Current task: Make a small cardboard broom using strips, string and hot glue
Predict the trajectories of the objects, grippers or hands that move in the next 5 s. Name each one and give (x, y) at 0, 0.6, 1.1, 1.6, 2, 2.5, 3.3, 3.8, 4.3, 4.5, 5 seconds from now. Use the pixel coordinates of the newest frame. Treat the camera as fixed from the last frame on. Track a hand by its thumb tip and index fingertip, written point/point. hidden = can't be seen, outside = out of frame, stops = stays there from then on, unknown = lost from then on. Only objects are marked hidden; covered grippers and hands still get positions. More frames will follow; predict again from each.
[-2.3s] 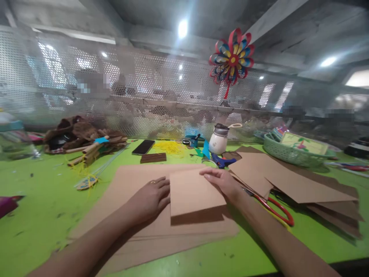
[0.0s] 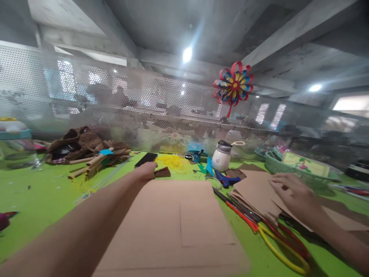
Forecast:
pleated brown cardboard strip bundle: (161, 173) (160, 172) (162, 157) (187, 201) (188, 201) (197, 197) (187, 192) (187, 196) (180, 201) (175, 202) (164, 207)
left hand: (158, 173)/(158, 168) (157, 172)/(157, 167) (163, 156)/(161, 155) (183, 188)/(187, 181) (178, 194)/(182, 187) (182, 200)/(186, 205) (181, 191)/(178, 185) (191, 205)/(187, 195) (184, 200)/(183, 198) (180, 194)/(180, 197) (177, 197)/(177, 203)
right hand: (273, 184)/(270, 184) (226, 185)/(224, 189) (214, 185)/(212, 189) (196, 201)/(193, 174) (197, 197)/(191, 188) (205, 195)/(200, 192) (195, 198)/(198, 200) (186, 207)/(189, 206) (181, 216)/(182, 214) (180, 211)/(178, 213) (179, 163)/(180, 160)

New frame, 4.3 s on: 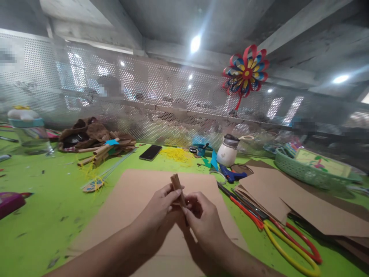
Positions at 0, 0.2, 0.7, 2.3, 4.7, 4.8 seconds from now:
pleated brown cardboard strip bundle: (179, 192) (176, 194) (170, 200) (173, 196) (165, 189) (167, 191)
left hand: (185, 192)/(185, 190) (181, 186)/(181, 188) (178, 188)/(178, 194) (179, 198)/(182, 195) (169, 175)/(174, 174) (173, 179)/(178, 179)
right hand: (182, 208)/(182, 205) (181, 202)/(179, 204) (182, 156)/(184, 153) (173, 161)/(175, 158) (231, 214)/(232, 222) (197, 199)/(195, 200)

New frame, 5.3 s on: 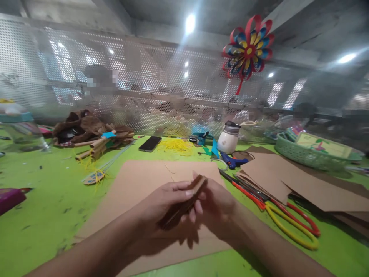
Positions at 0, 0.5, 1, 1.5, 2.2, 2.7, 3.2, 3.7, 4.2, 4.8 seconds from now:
pleated brown cardboard strip bundle: (183, 202) (174, 190) (180, 191) (172, 181) (181, 196) (177, 188) (180, 189) (178, 189) (176, 190) (174, 188)
length of yellow string: (184, 189) (193, 199) (177, 194) (179, 209) (184, 207) (173, 220) (186, 199) (185, 202) (184, 209) (181, 205)
left hand: (197, 192)/(203, 198) (185, 179)/(186, 180) (193, 182)/(191, 184) (176, 166)/(177, 166) (192, 179)/(188, 184) (182, 173)/(182, 173) (186, 176)/(188, 181) (184, 176)/(187, 176) (181, 176)/(183, 176) (180, 174)/(181, 174)
right hand: (195, 173)/(196, 196) (199, 183)/(198, 189) (184, 189)/(183, 190) (157, 262)/(149, 276) (196, 184)/(191, 187) (185, 241)/(178, 246) (198, 188)/(197, 200) (203, 189)/(200, 201) (199, 203)/(196, 214) (194, 197)/(192, 210)

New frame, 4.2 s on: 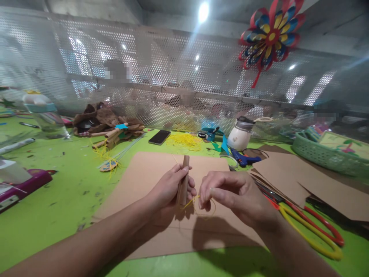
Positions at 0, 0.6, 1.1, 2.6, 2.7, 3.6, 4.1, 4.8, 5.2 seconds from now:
pleated brown cardboard strip bundle: (184, 182) (182, 179) (184, 182) (197, 197) (198, 196) (177, 172) (170, 176) (183, 180) (193, 193)
length of yellow string: (193, 200) (190, 196) (191, 190) (205, 178) (205, 179) (175, 184) (170, 192) (186, 167) (203, 172)
left hand: (190, 169)/(191, 168) (188, 166)/(190, 166) (192, 168)/(192, 171) (204, 182)/(203, 207) (206, 183)/(204, 209) (178, 158)/(188, 157) (169, 157)/(177, 155) (188, 165)/(197, 172) (205, 181)/(204, 196)
right hand: (210, 196)/(207, 205) (205, 189)/(203, 202) (205, 180)/(203, 193) (209, 166)/(210, 174) (210, 166)/(211, 173) (200, 178)/(197, 176) (172, 219)/(178, 235) (207, 172)/(205, 178) (201, 171)/(202, 175)

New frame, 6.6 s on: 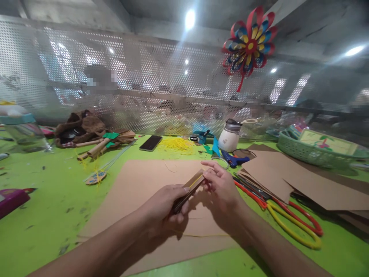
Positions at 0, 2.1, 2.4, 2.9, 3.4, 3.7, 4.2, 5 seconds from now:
pleated brown cardboard strip bundle: (188, 192) (185, 180) (183, 181) (171, 175) (175, 177) (174, 178) (172, 180) (177, 181)
length of yellow string: (195, 182) (187, 176) (186, 176) (165, 193) (176, 174) (174, 176) (172, 177) (177, 178)
blue hot glue gun: (234, 160) (234, 160) (234, 160) (234, 160) (234, 160) (229, 154) (239, 126) (204, 176)
left hand: (192, 188)/(187, 209) (189, 182)/(194, 182) (187, 182)/(191, 188) (175, 176)/(178, 176) (180, 177)/(182, 178) (179, 177)/(180, 181) (175, 178)/(178, 182) (181, 182)/(183, 190)
right hand: (202, 171)/(202, 164) (187, 190)/(181, 199) (180, 203)/(175, 205) (167, 248)/(167, 246) (231, 156)/(231, 152) (231, 159)/(231, 155) (234, 137)/(232, 139) (209, 187)/(209, 196)

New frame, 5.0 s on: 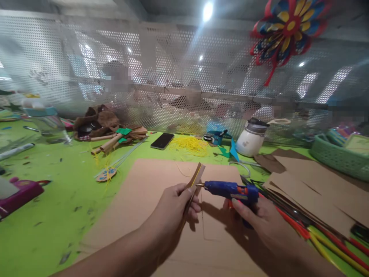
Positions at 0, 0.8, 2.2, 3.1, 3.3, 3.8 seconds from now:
blue hot glue gun: (234, 193) (245, 189) (248, 190) (252, 190) (260, 183) (261, 186)
left hand: (197, 191)/(198, 200) (199, 191)/(199, 201) (201, 191)/(202, 201) (200, 191)/(203, 201) (200, 191)/(202, 203) (201, 192)/(205, 197)
right hand: (232, 201)/(231, 212) (237, 194)/(240, 213) (238, 195)/(243, 216) (239, 196)/(243, 215) (243, 190)/(243, 207) (244, 190)/(243, 210)

